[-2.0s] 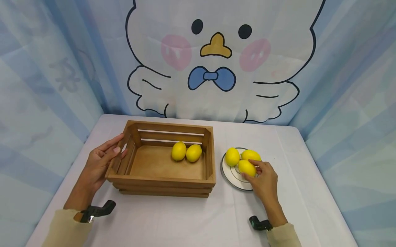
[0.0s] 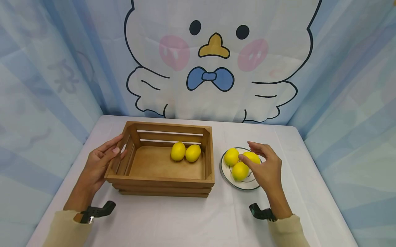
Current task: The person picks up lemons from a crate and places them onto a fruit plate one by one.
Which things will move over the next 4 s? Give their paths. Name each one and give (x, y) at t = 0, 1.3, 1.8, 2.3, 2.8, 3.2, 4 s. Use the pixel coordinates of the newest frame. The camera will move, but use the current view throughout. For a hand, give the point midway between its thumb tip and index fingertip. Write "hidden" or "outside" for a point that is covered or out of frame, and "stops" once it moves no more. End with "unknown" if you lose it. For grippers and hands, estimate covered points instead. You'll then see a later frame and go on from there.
right hand: (245, 148) (222, 132) (215, 127) (204, 129) (190, 127) (179, 130) (170, 141)

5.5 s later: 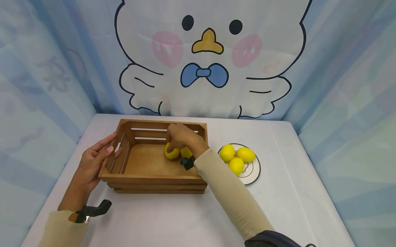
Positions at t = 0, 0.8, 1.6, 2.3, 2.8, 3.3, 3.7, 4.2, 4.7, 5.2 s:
yellow lemon: (172, 151) (170, 152) (166, 154) (163, 163) (158, 166) (150, 164) (145, 159) (146, 159) (143, 153) (142, 144)
right hand: (169, 146) (165, 146) (164, 152) (162, 161) (158, 166) (149, 164) (146, 160) (146, 159) (143, 152) (142, 143)

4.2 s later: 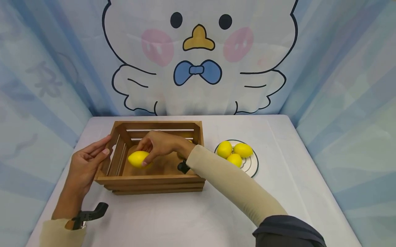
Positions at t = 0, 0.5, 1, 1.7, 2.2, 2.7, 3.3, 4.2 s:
yellow lemon: (139, 159) (136, 154) (135, 145) (143, 138) (156, 134) (172, 131) (195, 129) (219, 135)
right hand: (141, 160) (138, 153) (135, 144) (145, 138) (156, 133) (172, 130) (195, 128) (220, 133)

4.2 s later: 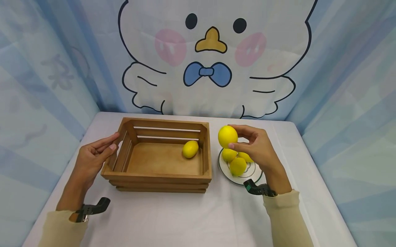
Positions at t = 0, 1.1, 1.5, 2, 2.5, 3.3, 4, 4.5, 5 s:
yellow lemon: (228, 137) (245, 149) (249, 153) (252, 159) (255, 165) (253, 170) (250, 170) stops
right hand: (229, 136) (246, 147) (249, 151) (253, 156) (255, 161) (253, 166) (252, 164) (253, 157) (245, 149)

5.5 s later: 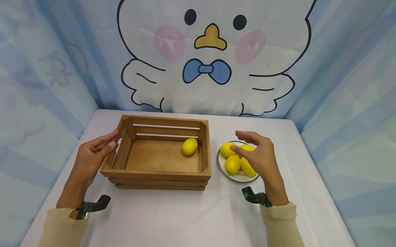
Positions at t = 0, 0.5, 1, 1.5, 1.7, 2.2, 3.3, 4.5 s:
yellow lemon: (189, 147) (189, 147) (189, 147) (189, 147) (189, 147) (189, 147) (187, 146) (180, 152)
right hand: (235, 139) (223, 136) (208, 134) (192, 135) (186, 135) (179, 143) (182, 143) (173, 147)

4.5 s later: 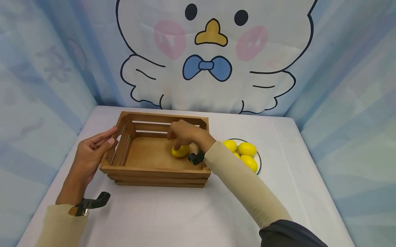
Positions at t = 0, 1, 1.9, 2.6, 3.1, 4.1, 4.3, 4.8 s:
yellow lemon: (180, 150) (179, 152) (166, 156) (156, 144) (153, 139) (152, 130) (153, 128) (156, 122)
right hand: (173, 144) (176, 151) (163, 155) (155, 143) (152, 137) (152, 127) (153, 125) (156, 119)

